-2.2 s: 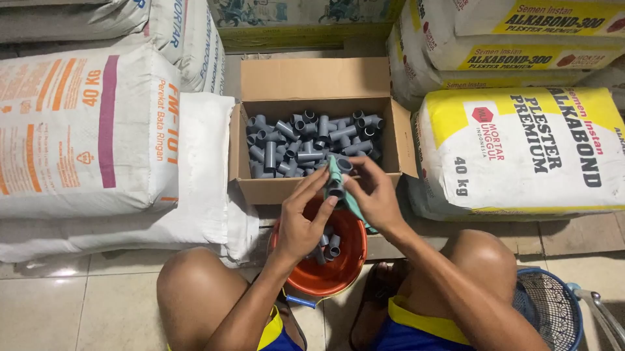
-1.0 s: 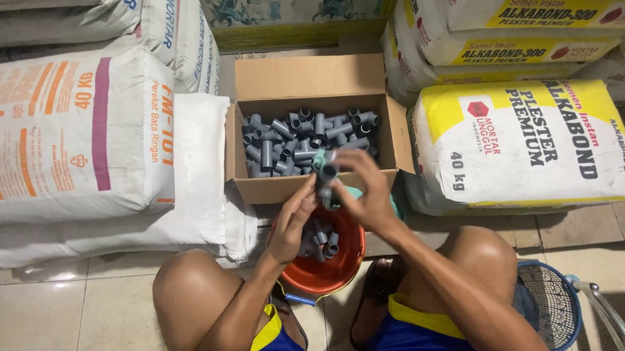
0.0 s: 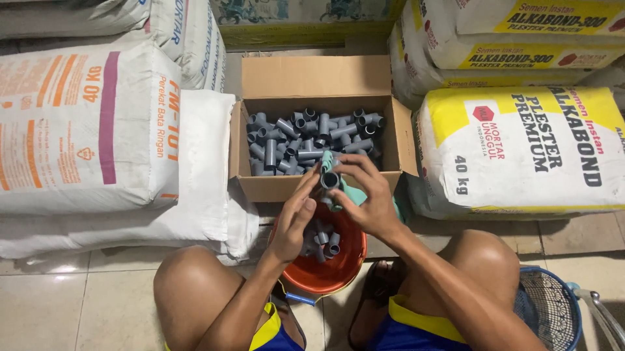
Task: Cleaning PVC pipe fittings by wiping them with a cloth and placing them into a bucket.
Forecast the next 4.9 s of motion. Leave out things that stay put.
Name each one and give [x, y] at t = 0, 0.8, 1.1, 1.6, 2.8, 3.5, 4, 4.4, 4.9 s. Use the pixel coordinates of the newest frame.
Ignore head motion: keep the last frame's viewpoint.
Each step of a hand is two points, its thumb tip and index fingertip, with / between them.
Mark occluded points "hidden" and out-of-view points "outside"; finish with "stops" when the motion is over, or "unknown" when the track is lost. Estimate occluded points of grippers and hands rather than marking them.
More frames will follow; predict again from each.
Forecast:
teal cleaning cloth: [347, 192] [337, 197] [336, 198] [334, 201] [351, 207] stops
left hand: [313, 199]/[321, 171] [317, 187]/[316, 179] [310, 179]/[318, 180] [324, 193]/[319, 173] [322, 191]/[319, 172] [324, 194]/[322, 175] [317, 189]/[316, 171] stops
right hand: [328, 189]/[331, 170] [334, 178]/[332, 162] [333, 179]/[335, 159] [336, 182]/[338, 173] [341, 188]/[337, 158] [338, 186]/[338, 169] [348, 183]/[339, 163] [340, 186]/[343, 182] [338, 192]/[330, 169]

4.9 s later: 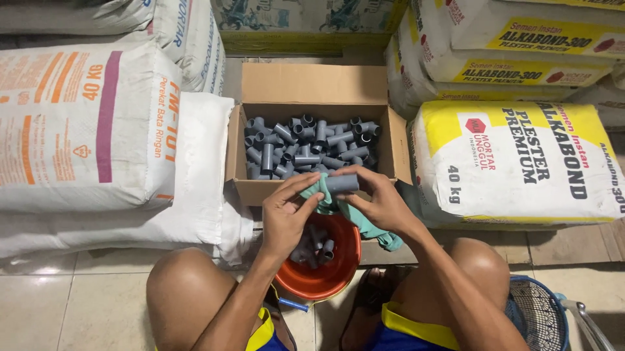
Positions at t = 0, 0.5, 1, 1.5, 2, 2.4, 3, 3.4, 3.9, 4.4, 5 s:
teal cleaning cloth: [354, 213] [343, 204] [337, 203] [333, 199] [348, 210] [354, 211] [356, 213] [357, 216] [351, 209] [353, 212] [357, 213]
left hand: [323, 193]/[321, 175] [314, 189]/[313, 178] [314, 185]/[316, 177] [324, 194]/[329, 189] [322, 197]/[323, 177] [326, 198]/[327, 179] [327, 199]/[333, 178] [330, 198]/[334, 183] [334, 204]/[330, 180] [334, 202]/[328, 182] [330, 200]/[329, 180]
right hand: [341, 197]/[334, 175] [345, 184]/[341, 169] [345, 190]/[336, 174] [341, 194]/[335, 177] [343, 196]/[344, 169] [347, 191]/[346, 173] [347, 189]/[349, 176] [349, 180]/[351, 187] [350, 184]/[347, 185] [347, 185]/[344, 181] [354, 183]/[351, 185]

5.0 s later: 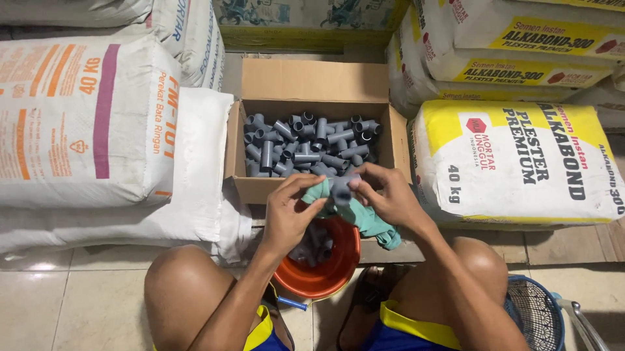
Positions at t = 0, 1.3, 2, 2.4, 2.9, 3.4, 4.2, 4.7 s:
teal cleaning cloth: [355, 213] [356, 215] [347, 211] [348, 217] [353, 213] [368, 200] [350, 203] [347, 201]
gray PVC tee fitting: [342, 188] [342, 190] [348, 172] [325, 176] [285, 167] [273, 166] [310, 181] [301, 180]
left hand: [328, 200]/[327, 179] [331, 201]/[328, 178] [313, 190]/[306, 172] [326, 192]/[321, 179] [301, 181]/[293, 174] [287, 171]/[273, 162] [324, 190]/[315, 180] [314, 186]/[304, 181]
right hand: [352, 182]/[349, 184] [355, 172]/[354, 196] [356, 173]/[351, 161] [349, 177]/[340, 161] [311, 221]/[309, 201] [357, 175]/[359, 184] [340, 183]/[340, 180] [317, 206]/[324, 177]

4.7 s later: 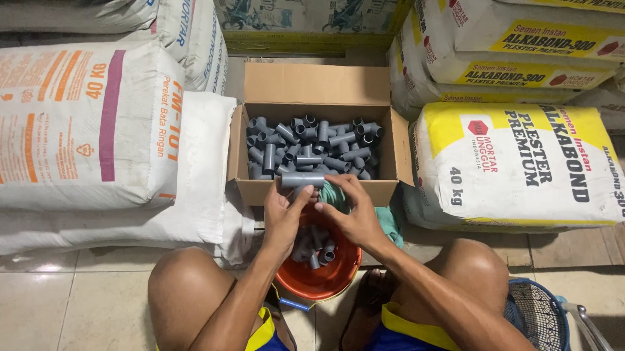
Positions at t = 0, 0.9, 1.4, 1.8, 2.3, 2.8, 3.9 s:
teal cleaning cloth: [347, 202] [342, 204] [348, 202] [349, 202] [345, 198] [353, 207] [367, 196]
gray PVC tee fitting: [302, 181] [311, 187] [305, 183] [314, 184] [309, 183] [316, 184] [294, 179]
left hand: [314, 186]/[304, 182] [319, 199]/[312, 192] [317, 187]/[312, 182] [325, 197]/[318, 188] [321, 196]/[311, 187] [331, 203]/[308, 160] [297, 190]/[296, 170]
right hand: [317, 207]/[324, 178] [333, 200]/[334, 187] [321, 199]/[327, 180] [338, 190]/[340, 180] [338, 193]/[335, 177] [347, 193]/[341, 182] [370, 175]/[362, 162]

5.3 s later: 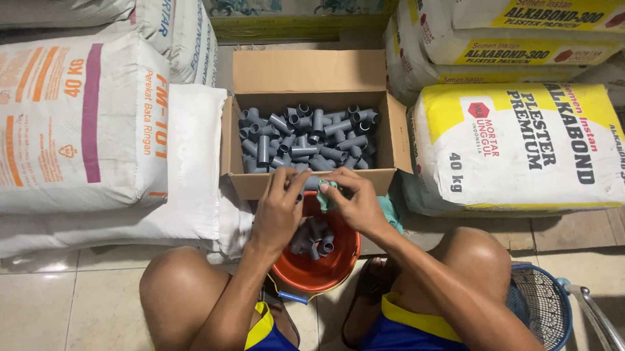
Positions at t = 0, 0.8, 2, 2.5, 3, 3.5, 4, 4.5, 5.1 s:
teal cleaning cloth: [338, 196] [343, 191] [341, 180] [350, 188] [360, 178] [338, 182] [394, 190] [403, 191] [399, 191]
gray PVC tee fitting: [306, 181] [305, 175] [312, 178] [314, 180] [284, 169] [311, 198] [313, 208] [321, 231] [318, 225]
left hand: [301, 193]/[310, 172] [315, 189]/[296, 163] [314, 191]/[305, 175] [318, 193]/[292, 148] [287, 180]/[272, 156] [314, 209]/[306, 175] [314, 216]/[315, 199] [318, 232]/[324, 225] [314, 247]/[315, 237]
right hand: [322, 188]/[317, 181] [327, 186]/[321, 175] [333, 184]/[329, 172] [339, 184]/[331, 177] [352, 172]/[351, 150] [331, 185]/[323, 175] [409, 149]/[407, 136] [426, 142]/[425, 132] [410, 143]/[408, 132]

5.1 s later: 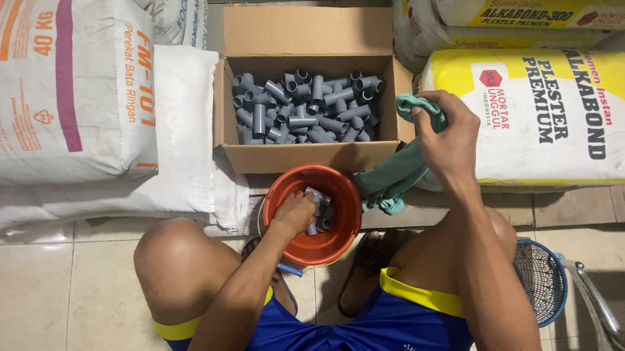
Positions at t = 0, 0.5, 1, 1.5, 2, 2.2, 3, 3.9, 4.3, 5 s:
teal cleaning cloth: [402, 164] [407, 155] [396, 148] [330, 150] [314, 156] [308, 158] [326, 155] [317, 154] [326, 142] [321, 150]
gray PVC tee fitting: hidden hidden [289, 127] [318, 137] [296, 159] [300, 153] [306, 166] [298, 161] [307, 164] [309, 166]
left hand: [311, 219]/[313, 209] [306, 129]/[303, 117] [297, 124]/[311, 110] [314, 163]/[318, 123] [299, 177]/[294, 144] [303, 179]/[301, 148] [308, 183]/[305, 150] [317, 180]/[295, 142] [323, 190]/[301, 158] [321, 189]/[304, 136]
right hand: [418, 109]/[416, 96] [413, 109]/[413, 95] [396, 115]/[394, 102] [330, 160]/[325, 143] [319, 159]/[309, 150] [311, 166]/[303, 158] [323, 157]/[317, 149] [319, 168]/[309, 156] [332, 155]/[321, 142] [325, 162]/[314, 147]

